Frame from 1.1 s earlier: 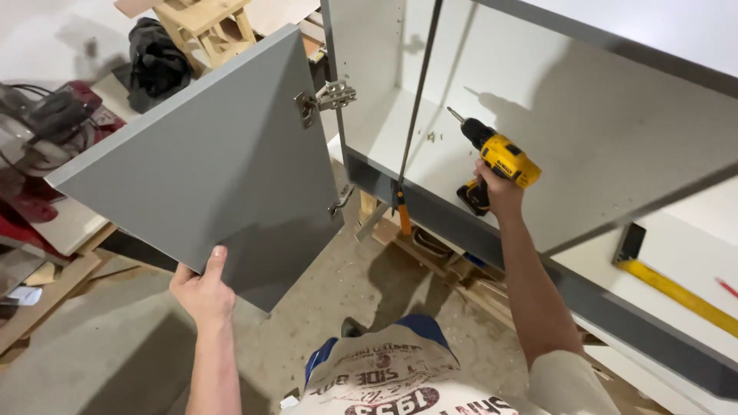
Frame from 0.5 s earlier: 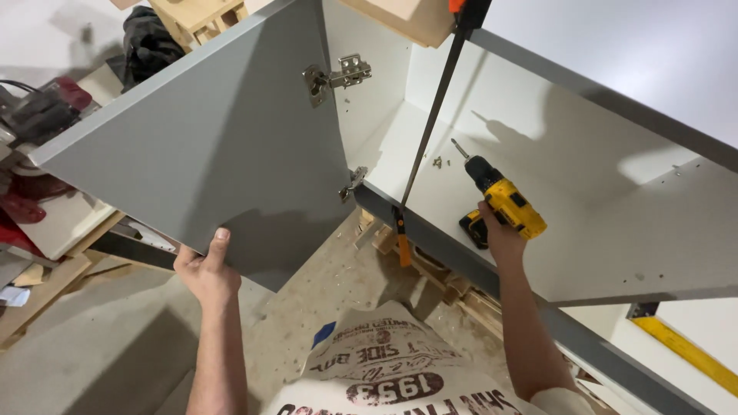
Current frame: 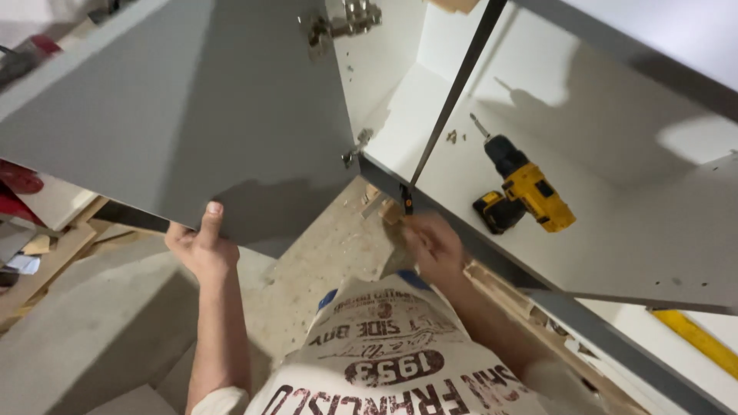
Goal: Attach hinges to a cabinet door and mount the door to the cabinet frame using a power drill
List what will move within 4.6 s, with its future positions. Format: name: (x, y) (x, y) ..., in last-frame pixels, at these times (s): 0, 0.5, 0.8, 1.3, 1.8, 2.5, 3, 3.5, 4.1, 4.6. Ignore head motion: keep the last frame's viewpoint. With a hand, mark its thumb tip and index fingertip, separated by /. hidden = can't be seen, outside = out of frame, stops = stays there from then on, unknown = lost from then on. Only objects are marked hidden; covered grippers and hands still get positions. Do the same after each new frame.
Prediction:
grey cabinet door with hinges: (196, 127) (207, 122) (206, 113) (206, 98) (209, 101) (218, 118) (231, 132) (230, 139) (247, 135) (246, 144)
left hand: (215, 198)/(204, 206) (211, 199)/(206, 214) (209, 196)/(205, 203) (210, 184)/(199, 180) (206, 186)/(193, 175) (203, 186)/(175, 172) (208, 191)/(183, 176) (211, 191)/(190, 180) (211, 192)/(195, 181) (219, 208)/(199, 196)
right hand: (400, 230)/(405, 223) (365, 33)/(359, 44) (368, 19)/(374, 45) (361, 7)/(365, 26) (342, 108)/(351, 74) (420, 251)/(414, 246) (463, 257)/(457, 253) (515, 252)/(512, 248) (497, 222)/(512, 213) (503, 236)/(528, 212)

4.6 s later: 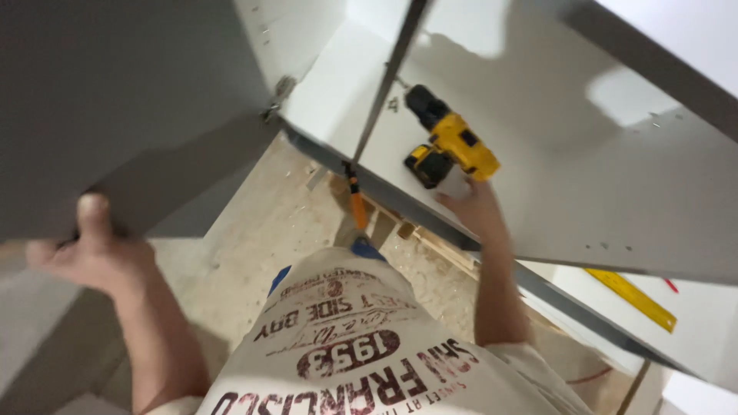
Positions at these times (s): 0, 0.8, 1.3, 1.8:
grey cabinet door with hinges: (121, 115) (69, 133) (225, 335) (433, 409)
left hand: (95, 197)/(67, 185) (73, 252)/(41, 284) unknown
right hand: (438, 197)/(460, 170) (262, 183)/(253, 178) (320, 273)/(307, 262) outside

